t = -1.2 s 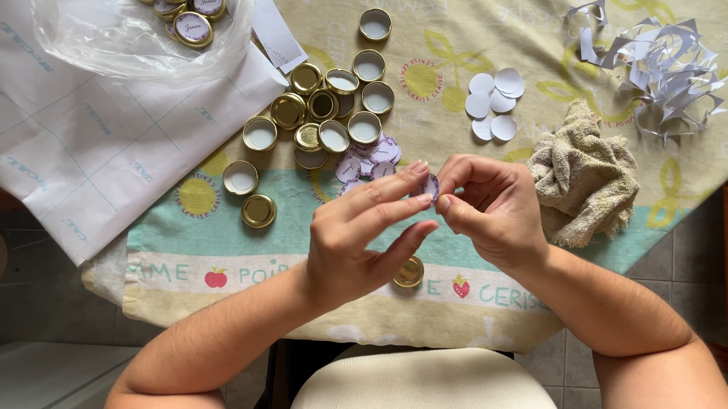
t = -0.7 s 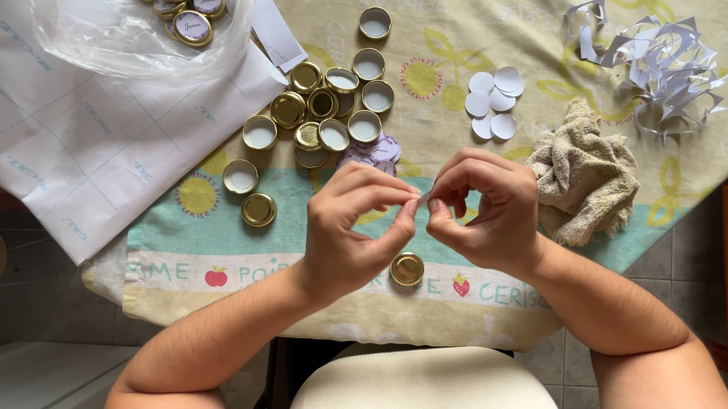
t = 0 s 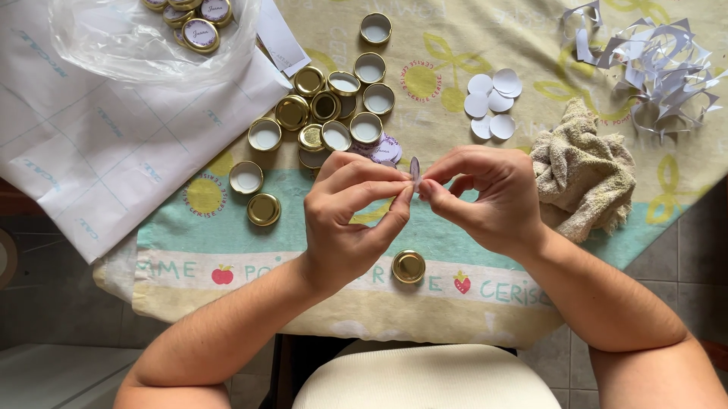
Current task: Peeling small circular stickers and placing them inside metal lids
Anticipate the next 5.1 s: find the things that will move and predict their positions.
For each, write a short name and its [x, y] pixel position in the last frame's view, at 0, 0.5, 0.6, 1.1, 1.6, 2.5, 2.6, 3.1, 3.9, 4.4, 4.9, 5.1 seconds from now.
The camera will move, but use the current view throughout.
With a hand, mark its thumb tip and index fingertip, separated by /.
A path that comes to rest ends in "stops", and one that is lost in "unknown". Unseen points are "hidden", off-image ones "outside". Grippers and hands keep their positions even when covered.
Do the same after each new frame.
round purple-edged sticker: [414, 173] [403, 161] [401, 158] [396, 159] [430, 251] [413, 267] [413, 266] [411, 268] [414, 268] [409, 273] stops
round white backing paper: [417, 173] [569, 79] [603, 97] stops
left hand: [412, 187]/[412, 193] [388, 166]/[388, 169] [386, 165]/[385, 167] [387, 165]/[388, 169] [398, 292]/[391, 257] [410, 286]/[398, 267] [410, 285]/[401, 271] [412, 285]/[410, 274] [411, 285]/[411, 273] [412, 291]/[391, 229] [413, 284]/[383, 229] [413, 285]/[382, 229]
right hand: [418, 185]/[423, 189] [504, 129]/[506, 116] [431, 174]/[430, 178] [401, 173]/[401, 178] [444, 254]/[446, 255] [424, 267]/[428, 263] [424, 268]/[428, 264] [424, 268]/[427, 264] [431, 263]/[433, 264] [436, 287]/[417, 276] [428, 291]/[399, 275] [420, 290]/[393, 275]

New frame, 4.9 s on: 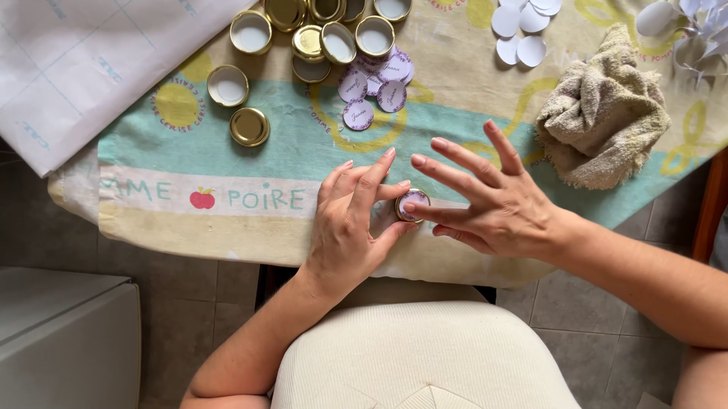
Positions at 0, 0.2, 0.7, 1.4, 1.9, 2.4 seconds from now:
right hand: [433, 226]/[404, 207] [424, 225]/[397, 207] [426, 229]/[398, 212] [442, 227]/[416, 207] [441, 214]/[418, 199] [441, 212]/[418, 190]

